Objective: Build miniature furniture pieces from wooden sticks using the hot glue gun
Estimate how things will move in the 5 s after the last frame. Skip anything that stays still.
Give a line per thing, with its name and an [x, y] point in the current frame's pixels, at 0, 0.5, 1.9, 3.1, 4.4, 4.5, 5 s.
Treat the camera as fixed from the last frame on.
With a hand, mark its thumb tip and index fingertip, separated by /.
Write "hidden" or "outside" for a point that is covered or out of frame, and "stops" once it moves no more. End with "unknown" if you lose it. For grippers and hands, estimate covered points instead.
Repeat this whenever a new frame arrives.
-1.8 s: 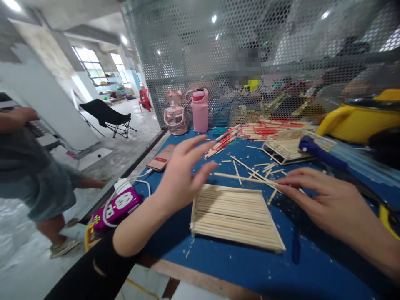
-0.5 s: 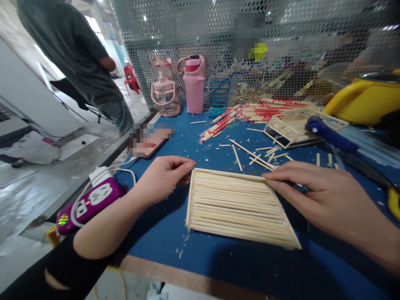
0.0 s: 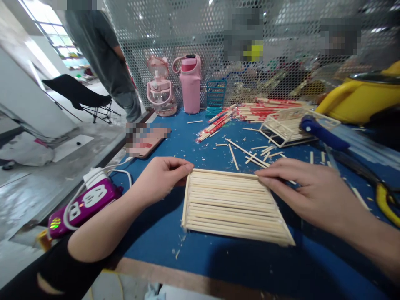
wooden stick panel: [233, 206] [233, 206] [263, 159] [258, 185] [300, 161] [299, 160] [305, 164]
left hand: [198, 166]/[198, 170] [199, 167]/[196, 169] [249, 132]/[245, 134] [225, 128]/[225, 127] [264, 164]/[259, 148] [263, 163]/[262, 151] [265, 170]/[270, 165]
right hand: [265, 177]/[256, 178] [265, 176]/[261, 169] [281, 146]/[283, 130] [282, 161]/[271, 146] [337, 135]/[314, 130] [334, 136]/[312, 131] [337, 138]/[316, 135]

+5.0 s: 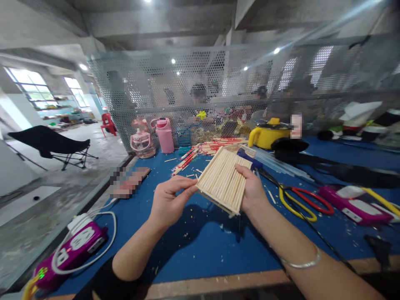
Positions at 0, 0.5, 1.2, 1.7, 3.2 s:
wooden stick panel: [224, 181] [219, 186] [234, 218] [203, 205] [207, 195]
left hand: [197, 187]/[199, 184] [182, 172]/[178, 171] [196, 185]/[189, 190] [189, 177]/[184, 183] [185, 176]/[186, 177]
right hand: [232, 165]/[225, 165] [230, 168]/[223, 167] [222, 174]/[213, 179] [213, 181]/[214, 168] [215, 173]/[220, 165]

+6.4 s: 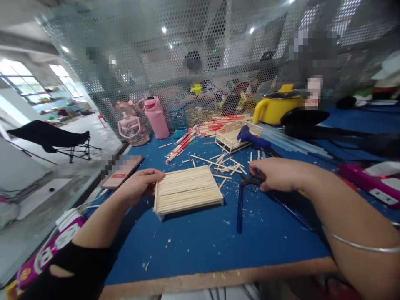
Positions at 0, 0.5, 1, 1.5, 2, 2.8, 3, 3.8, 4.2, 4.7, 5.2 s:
wooden stick panel: [188, 190] [200, 203] [196, 199] [196, 199] [196, 199] [177, 236] [180, 233] [175, 211] stops
long wooden stick: [186, 170] [197, 179] [192, 177] [192, 177] [192, 177] hidden hidden hidden hidden hidden hidden
short wooden stick: hidden hidden hidden hidden hidden [208, 167] [193, 167] [196, 178] [195, 177] [194, 178] [201, 182]
blue-handled cutting pliers: [250, 187] [243, 194] stops
left hand: [167, 175]/[163, 178] [180, 181]/[179, 182] [178, 179]/[177, 182] [177, 178]/[176, 181] [163, 168]/[160, 169] [150, 224]/[156, 213] [154, 221]/[153, 218] [185, 176]/[188, 173] [185, 176]/[190, 173] [186, 177]/[191, 170] [169, 170]/[173, 160]
right hand: [263, 190]/[256, 180] [223, 171]/[221, 172] [214, 178]/[217, 180] [216, 177]/[214, 176] [227, 154]/[228, 164] [216, 163]/[217, 168] [195, 171]/[201, 172] [203, 184]/[211, 189] [203, 184]/[211, 189] [196, 185]/[207, 186] [214, 167]/[224, 180]

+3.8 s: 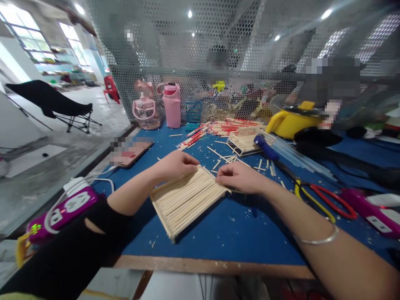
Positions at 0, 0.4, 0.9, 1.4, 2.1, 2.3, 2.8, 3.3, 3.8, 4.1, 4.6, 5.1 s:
wooden stick panel: [188, 198] [188, 198] [188, 198] [188, 198] [189, 201] [191, 201] [203, 201] stops
short wooden stick: [209, 172] [208, 172] [207, 172] [213, 177] [213, 176] [208, 171] [201, 166] [203, 166] [205, 166] [205, 167] [204, 171] [199, 164]
left hand: [199, 168]/[200, 166] [198, 169]/[202, 166] [200, 169]/[203, 164] [186, 160]/[188, 151] [181, 179]/[182, 169] [182, 185]/[182, 166] [187, 183]/[179, 161] [192, 162]/[190, 165] [194, 166]/[192, 168] [194, 167]/[192, 167] [198, 157]/[197, 153] [196, 159]/[201, 155]
right hand: [216, 180]/[222, 185] [216, 180]/[222, 186] [210, 179]/[218, 182] [231, 166]/[236, 180] [226, 194]/[225, 191] [224, 184]/[222, 185] [222, 171]/[218, 169] [218, 166]/[215, 168] [218, 167]/[215, 168] [233, 158]/[227, 160] [230, 172]/[225, 168] [200, 179]/[199, 166]

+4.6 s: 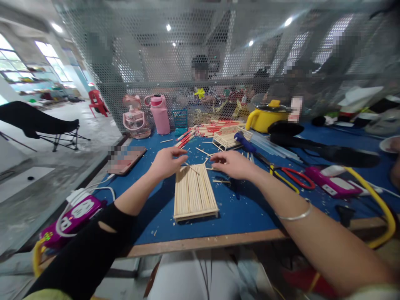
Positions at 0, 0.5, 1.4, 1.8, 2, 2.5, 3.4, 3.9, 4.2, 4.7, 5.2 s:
short wooden stick: [193, 168] [188, 162] [197, 165] [191, 165] [192, 165] [192, 165] [193, 165] [197, 164] [200, 163] stops
left hand: [186, 156]/[186, 153] [185, 159]/[189, 155] [175, 157]/[176, 155] [181, 162]/[181, 166] [183, 163]/[183, 167] [184, 164]/[183, 168] [182, 166]/[183, 168] [188, 163]/[193, 158] [197, 163]/[200, 166] stops
right hand: [214, 165]/[211, 163] [190, 175]/[189, 164] [207, 160]/[207, 162] [205, 164]/[201, 166] [204, 164]/[200, 167] [204, 164]/[199, 167] [203, 164]/[204, 165] [203, 164]/[203, 165] [204, 164]/[203, 164] [278, 176]/[276, 170] [285, 179]/[284, 168]

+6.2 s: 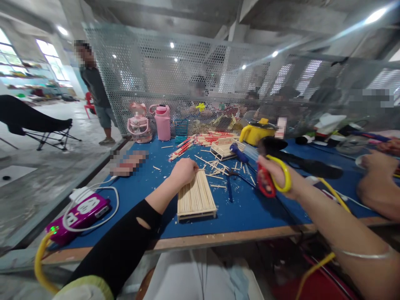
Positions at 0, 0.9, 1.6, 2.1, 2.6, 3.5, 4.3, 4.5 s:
red and yellow scissors: hidden [215, 188] [211, 189] [214, 188] [210, 190] [233, 191] [219, 186] [222, 188]

